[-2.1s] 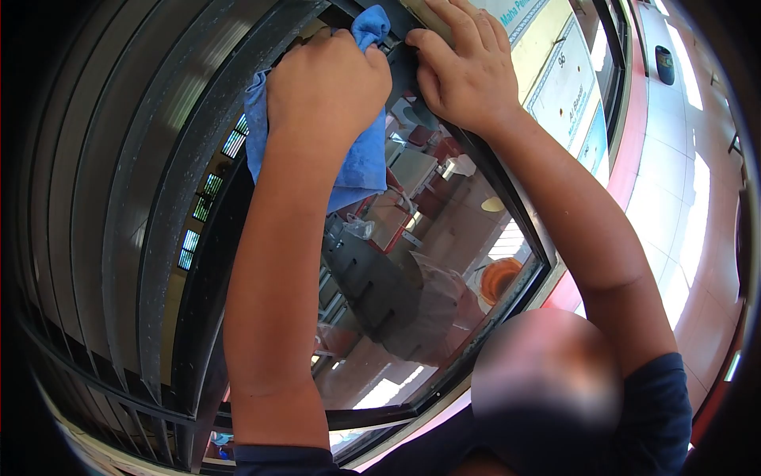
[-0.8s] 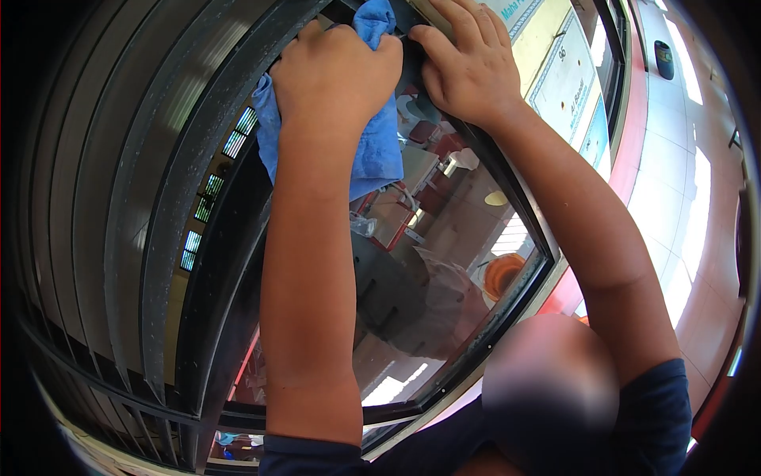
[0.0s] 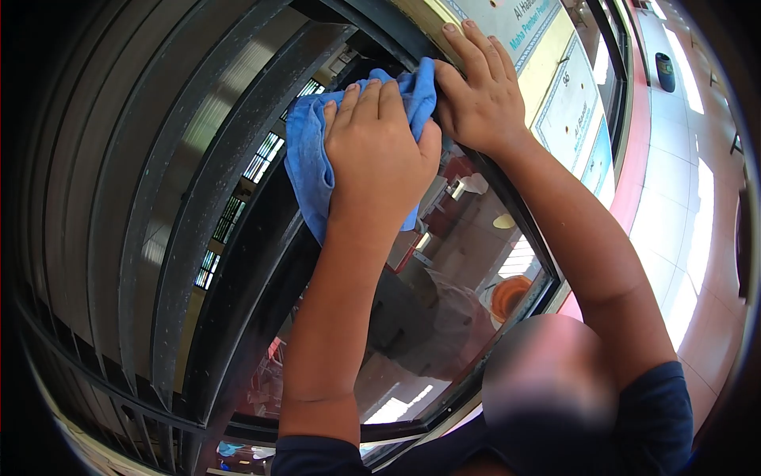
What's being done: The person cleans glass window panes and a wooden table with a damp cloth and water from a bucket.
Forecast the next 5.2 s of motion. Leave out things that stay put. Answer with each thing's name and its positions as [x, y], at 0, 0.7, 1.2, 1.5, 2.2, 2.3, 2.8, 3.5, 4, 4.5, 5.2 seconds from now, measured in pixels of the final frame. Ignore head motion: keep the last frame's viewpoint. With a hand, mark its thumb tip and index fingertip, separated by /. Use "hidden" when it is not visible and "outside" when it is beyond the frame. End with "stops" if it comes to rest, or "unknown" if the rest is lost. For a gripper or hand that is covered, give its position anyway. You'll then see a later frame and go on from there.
blue cleaning cloth: [321, 149] [386, 104] [388, 119] [387, 139] [367, 114] [365, 108] [310, 111] [373, 171] [396, 192] [397, 349] [460, 356]
left hand: [420, 124]/[389, 88] [428, 89]/[411, 65] [372, 43]/[366, 18] [384, 65]/[378, 45] [361, 44]/[355, 23] [350, 37]/[340, 20] [413, 82]/[400, 74] [396, 87]/[378, 86] [394, 107]/[378, 102] [381, 329]/[373, 312] [441, 397]/[439, 379]
right hand: [442, 90]/[432, 66] [435, 97]/[435, 69] [442, 92]/[437, 72] [442, 96]/[439, 70] [443, 95]/[438, 74] [442, 95]/[437, 75] [444, 95]/[437, 71] [446, 101]/[435, 74] [446, 102]/[436, 71] [446, 93]/[432, 71] [479, 350]/[456, 352]

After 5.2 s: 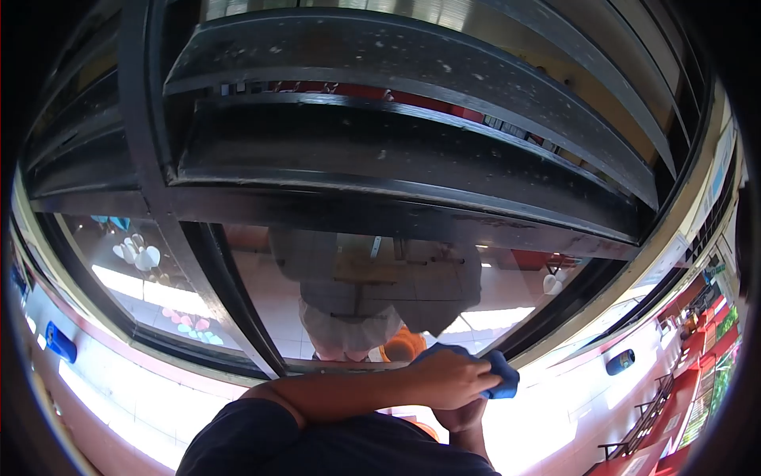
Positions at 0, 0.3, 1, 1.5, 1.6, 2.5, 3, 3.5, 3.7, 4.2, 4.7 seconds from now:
blue cleaning cloth: [490, 371] [531, 360] [206, 219] [186, 168] [183, 151] [172, 136] [176, 142] [179, 168] [138, 133] [137, 135] [136, 185]
left hand: [477, 392]/[491, 379] [439, 411]/[467, 395] [259, 277]/[229, 248] [254, 278]/[238, 253] [254, 279]/[240, 254] [258, 278]/[250, 252] [262, 280]/[253, 255] [262, 282]/[252, 255] [263, 283]/[252, 257] [271, 285]/[225, 252] [270, 290]/[249, 255]
right hand: [479, 376]/[455, 362] [560, 368]/[542, 323] [237, 206]/[191, 179] [207, 173]/[179, 138] [202, 165]/[181, 133] [202, 147]/[185, 125] [209, 151]/[207, 133] [220, 191]/[191, 143] [179, 167]/[166, 125] [162, 170]/[166, 122] [168, 224]/[158, 164]

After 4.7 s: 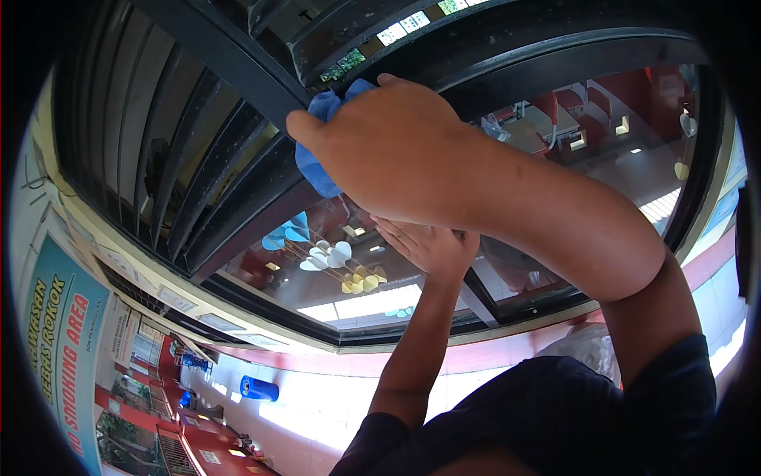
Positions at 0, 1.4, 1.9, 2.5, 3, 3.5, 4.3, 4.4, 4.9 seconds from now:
blue cleaning cloth: [319, 149] [424, 101] [383, 143] [412, 135] [411, 136] [565, 71] [622, 66] [655, 53] hidden
left hand: [467, 210]/[436, 187] [430, 222]/[442, 203] [428, 222]/[438, 206] [425, 223]/[436, 206] [426, 222]/[438, 207] [428, 222]/[439, 210] [429, 223]/[439, 213] [429, 223]/[438, 212] [428, 224]/[433, 210]
right hand: [362, 163]/[331, 126] [462, 93]/[431, 77] [397, 112]/[375, 116] [385, 102]/[384, 105] [395, 97]/[393, 99] [569, 57]/[549, 40] [633, 57]/[614, 34] [601, 67]/[595, 56] unknown

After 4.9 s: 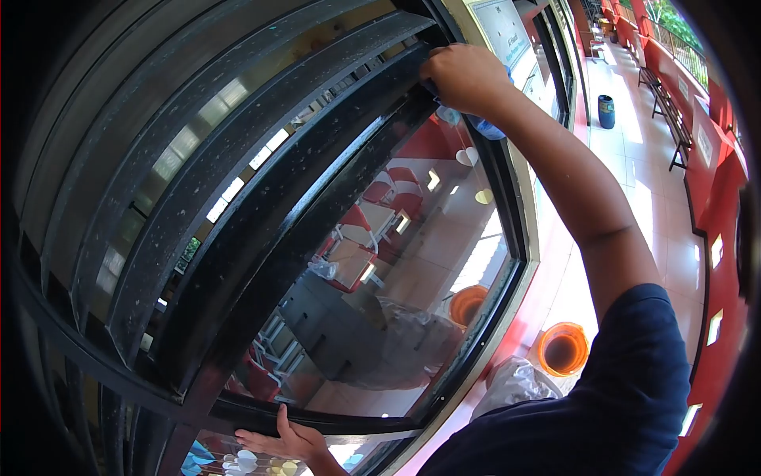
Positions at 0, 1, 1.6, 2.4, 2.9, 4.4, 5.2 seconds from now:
blue cleaning cloth: [485, 121] [488, 99] [474, 117] [213, 430] [209, 422] [257, 333] [374, 307]
right hand: [446, 84]/[427, 78] [464, 68]/[445, 63] [450, 84]/[432, 79] [172, 413]/[170, 409] [175, 411]/[175, 407] [242, 301]/[232, 299] [375, 273]/[361, 268]

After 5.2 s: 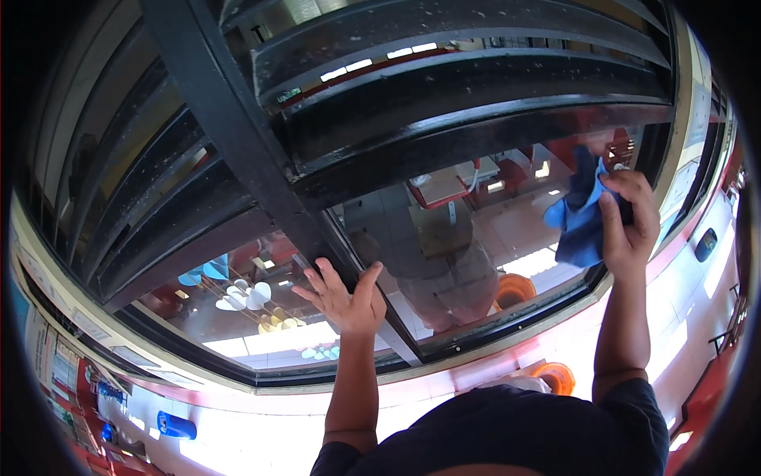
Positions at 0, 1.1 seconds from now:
blue cleaning cloth: [583, 217] [512, 311]
left hand: [362, 275]/[375, 265] [523, 278]/[504, 257]
right hand: [602, 193]/[602, 181] [563, 305]/[524, 294]

